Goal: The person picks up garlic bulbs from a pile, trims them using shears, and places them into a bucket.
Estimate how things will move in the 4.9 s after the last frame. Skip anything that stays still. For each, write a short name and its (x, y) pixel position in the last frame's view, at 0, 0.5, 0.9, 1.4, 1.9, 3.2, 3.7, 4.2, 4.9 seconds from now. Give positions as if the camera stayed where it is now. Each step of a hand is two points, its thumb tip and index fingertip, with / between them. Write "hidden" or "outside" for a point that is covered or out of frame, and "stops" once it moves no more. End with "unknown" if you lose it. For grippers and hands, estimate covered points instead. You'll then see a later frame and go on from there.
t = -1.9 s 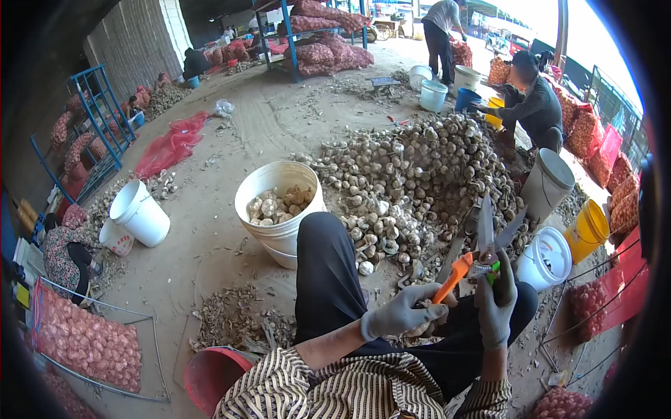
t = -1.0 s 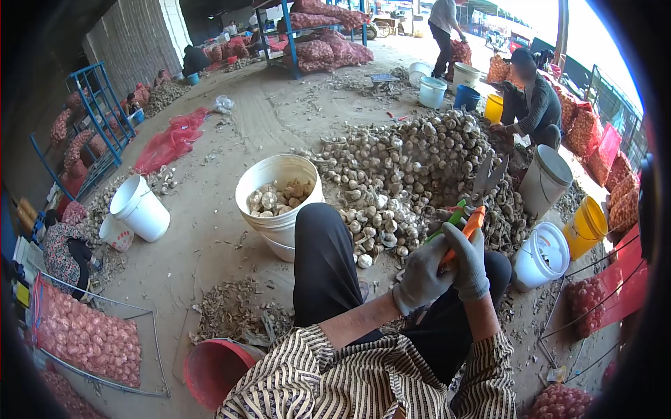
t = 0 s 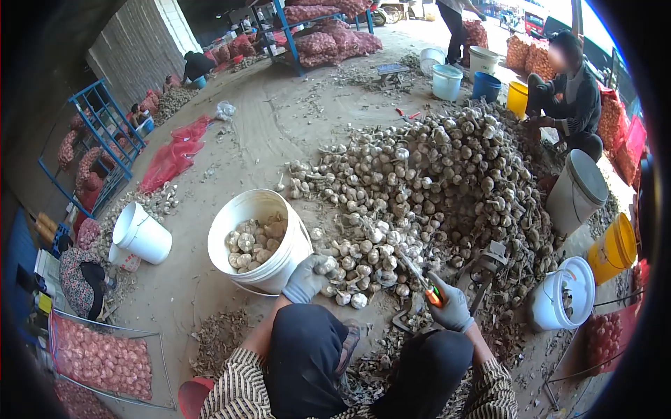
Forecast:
orange and green handled shears: (426, 287) (411, 317) (398, 322) (389, 323) (385, 324) (426, 315) (428, 316) (415, 314) (402, 320)
tan garlic bulb: (325, 265) (366, 294) (369, 303) (362, 305) (356, 306) hidden (357, 290) hidden hidden
large white garlic bulb: hidden hidden (362, 287) (362, 287) (362, 287) (406, 294) (368, 278) hidden hidden
pale garlic bulb: hidden hidden (347, 288) (347, 288) (347, 288) (347, 288) (347, 288) (347, 288) (363, 286)
left hand: (329, 265)/(328, 261) (368, 298)/(365, 270) (370, 312)/(371, 280) (364, 306)/(368, 297) (361, 310)/(365, 295) (401, 302)/(407, 288) (361, 280)/(368, 276) (351, 262)/(348, 246) (357, 277)/(366, 274)
right hand: (428, 297)/(431, 273) (416, 326)/(415, 305) (403, 331)/(400, 307) (394, 333)/(390, 313) (388, 333)/(386, 318) (414, 323)/(416, 320) (417, 324)/(419, 319) (409, 324)/(414, 308) (400, 330)/(402, 312)

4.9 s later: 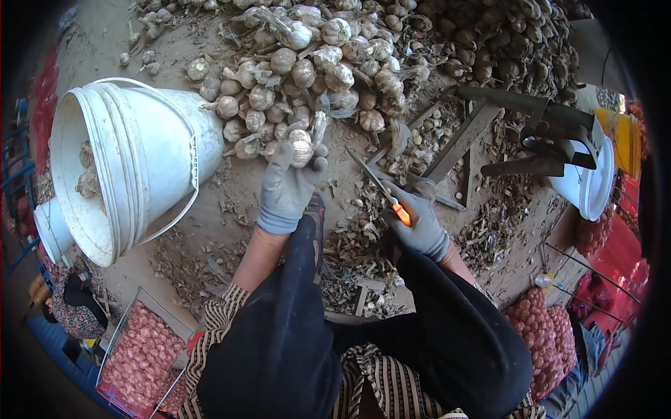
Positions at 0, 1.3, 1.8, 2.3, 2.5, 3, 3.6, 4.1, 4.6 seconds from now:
orange and green handled shears: (389, 197) (405, 181) (382, 196) (392, 187) (394, 185) (390, 177) (379, 182) (395, 177) (383, 186)
pale garlic bulb: (300, 147) (290, 117) (315, 204) hidden hidden hidden hidden hidden hidden
large tan garlic bulb: (303, 73) (298, 77) (327, 176) (144, 215) (48, 175) hidden hidden hidden hidden
white garlic bulb: hidden (267, 72) (267, 72) (267, 72) (267, 72) (268, 74) (319, 149) (274, 147) (254, 160)
dusty garlic bulb: (261, 97) (261, 97) (261, 97) (261, 97) (261, 97) (261, 97) (261, 97) (261, 97) (265, 131)
left hand: (280, 146)/(297, 127) (302, 89)/(294, 64) (319, 194)/(324, 152) (160, 219)/(113, 189) (84, 177)/(44, 172) (276, 79)/(258, 62) (334, 156)/(314, 118) (284, 150)/(271, 120) (255, 144)/(258, 115)
right hand: (389, 217)/(386, 181) (398, 200)/(406, 168) (380, 217)/(377, 179) (386, 210)/(385, 173) (386, 206)/(383, 178) (386, 193)/(394, 153) (390, 201)/(389, 156) (391, 198)/(393, 161) (376, 210)/(375, 175)

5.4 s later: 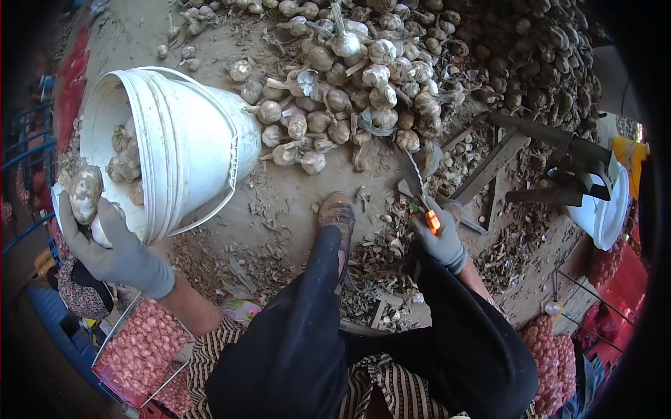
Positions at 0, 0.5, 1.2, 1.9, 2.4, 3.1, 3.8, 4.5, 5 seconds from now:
orange and green handled shears: (424, 201) (430, 197) (408, 209) (424, 200) (404, 209) (412, 205) (404, 212) (417, 206) (403, 206)
white garlic bulb: (305, 82) (300, 80) (365, 191) hidden hidden hidden hidden hidden hidden
small tan garlic bulb: (297, 126) (297, 126) (297, 126) (297, 126) (314, 164) (275, 154) (317, 186) (118, 200) hidden
small pale garlic bulb: hidden hidden (274, 135) (274, 135) (274, 135) (274, 135) (336, 176) (106, 164) hidden
left hand: (104, 196)/(68, 192) (302, 91)/(284, 73) (364, 195)/(353, 139) (190, 154)/(157, 141) (304, 177)/(309, 149) (293, 147)/(292, 142) (343, 187)/(337, 165) (122, 164)/(80, 167) (323, 163)/(303, 157)
right hand: (412, 222)/(415, 192) (419, 218)/(423, 190) (404, 225)/(406, 187) (413, 220)/(414, 190) (399, 228)/(399, 191) (405, 225)/(406, 196) (400, 229)/(401, 190) (410, 223)/(409, 193) (404, 221)/(405, 186)

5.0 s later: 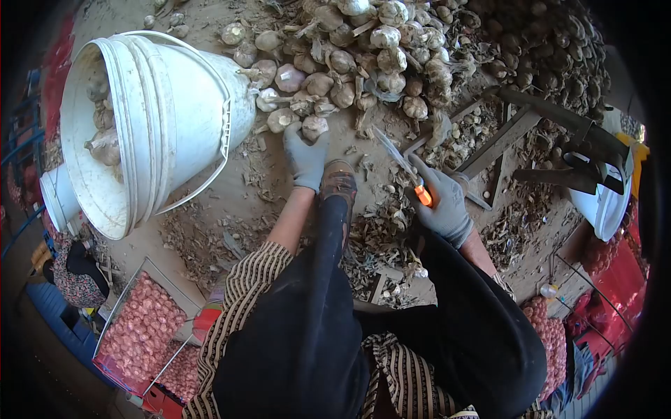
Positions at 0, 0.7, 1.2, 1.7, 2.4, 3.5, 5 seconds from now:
orange and green handled shears: (412, 177) (431, 173) (423, 189) (418, 187) (408, 188) (411, 180) (412, 180)
pale garlic bulb: (315, 128) (388, 159) (354, 152) (364, 157) (340, 160) hidden (337, 166)
small tan garlic bulb: hidden hidden (307, 103) (307, 103) (307, 103) (297, 106) (359, 161)
left hand: (324, 129)/(302, 122) (393, 168)/(381, 143) (339, 157)/(355, 132) (339, 153)/(366, 135) (341, 166)/(341, 131) (311, 116)/(298, 99) (367, 173)/(344, 152)
right hand: (413, 193)/(415, 156) (424, 188)/(433, 158) (422, 209)/(424, 175) (416, 204)/(415, 171) (408, 209)/(407, 174) (407, 199)/(406, 171) (412, 196)/(412, 165)

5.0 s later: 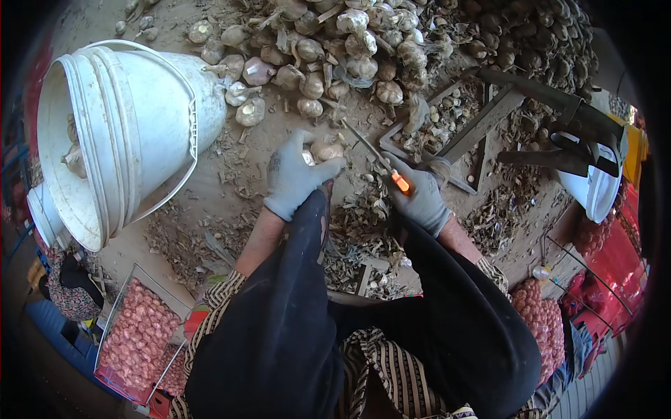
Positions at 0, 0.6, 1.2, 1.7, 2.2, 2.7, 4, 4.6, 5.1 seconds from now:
orange and green handled shears: (388, 168) (410, 155) (382, 167) (401, 161) (391, 164) (383, 173) (390, 177) (401, 161) (403, 159)
dusty garlic bulb: (311, 86) (311, 86) (334, 146) (288, 164) (306, 174) (325, 184) hidden hidden hidden
round tan garlic bulb: (309, 107) (309, 107) (309, 107) (309, 107) (293, 110) (331, 151) hidden hidden hidden
dusty garlic bulb: (288, 76) (288, 76) (288, 76) (288, 76) (288, 76) (288, 76) (307, 139) (276, 137) hidden
left hand: (339, 163)/(315, 143) (160, 136)/(107, 136) (348, 153)/(328, 139) (291, 149)/(293, 133) (302, 118)/(285, 99) (324, 159)/(338, 153) (305, 153)/(305, 109) (263, 118)/(279, 111) (267, 88)/(250, 72)
right hand: (389, 184)/(387, 152) (401, 174)/(402, 153) (389, 183)/(389, 144) (392, 179)/(397, 156) (387, 184)/(389, 155) (380, 189)/(379, 162) (390, 193)/(388, 157) (393, 180)/(393, 153) (394, 179)/(395, 149)

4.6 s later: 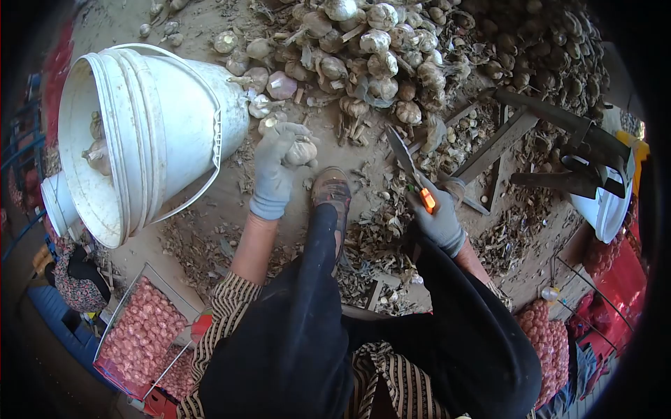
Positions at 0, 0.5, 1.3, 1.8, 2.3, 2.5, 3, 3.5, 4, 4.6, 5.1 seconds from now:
orange and green handled shears: (417, 181) (419, 179) (427, 182) (415, 188) (413, 181) (415, 183) (407, 189) (406, 185) (417, 155) (415, 176) (422, 171)
small white garlic bulb: (260, 106) hidden hidden (299, 116) (321, 160) (272, 148) (275, 153) (341, 176) (360, 176) (250, 166) (64, 168)
large dusty garlic bulb: (269, 124) (269, 124) (269, 124) (269, 124) (269, 124) (269, 124) (272, 122) (348, 142) (402, 162) (158, 181) hidden
left hand: (287, 134)/(303, 127) (290, 103)/(274, 85) (259, 110)/(258, 95) (311, 130)/(296, 116) (326, 174)/(321, 148) (272, 145)/(276, 132) (272, 130)/(278, 130) (343, 156)/(343, 152) (383, 178)/(373, 155) (163, 207)/(141, 170) (180, 98)/(115, 69)
right hand: (409, 199)/(410, 173) (410, 198)/(412, 169) (415, 200)/(414, 181) (413, 206)/(413, 169) (407, 199)/(409, 170) (408, 200)/(409, 171) (402, 206)/(403, 177) (402, 201)/(404, 170) (392, 180)/(395, 170) (402, 196)/(409, 161) (411, 192)/(418, 158)

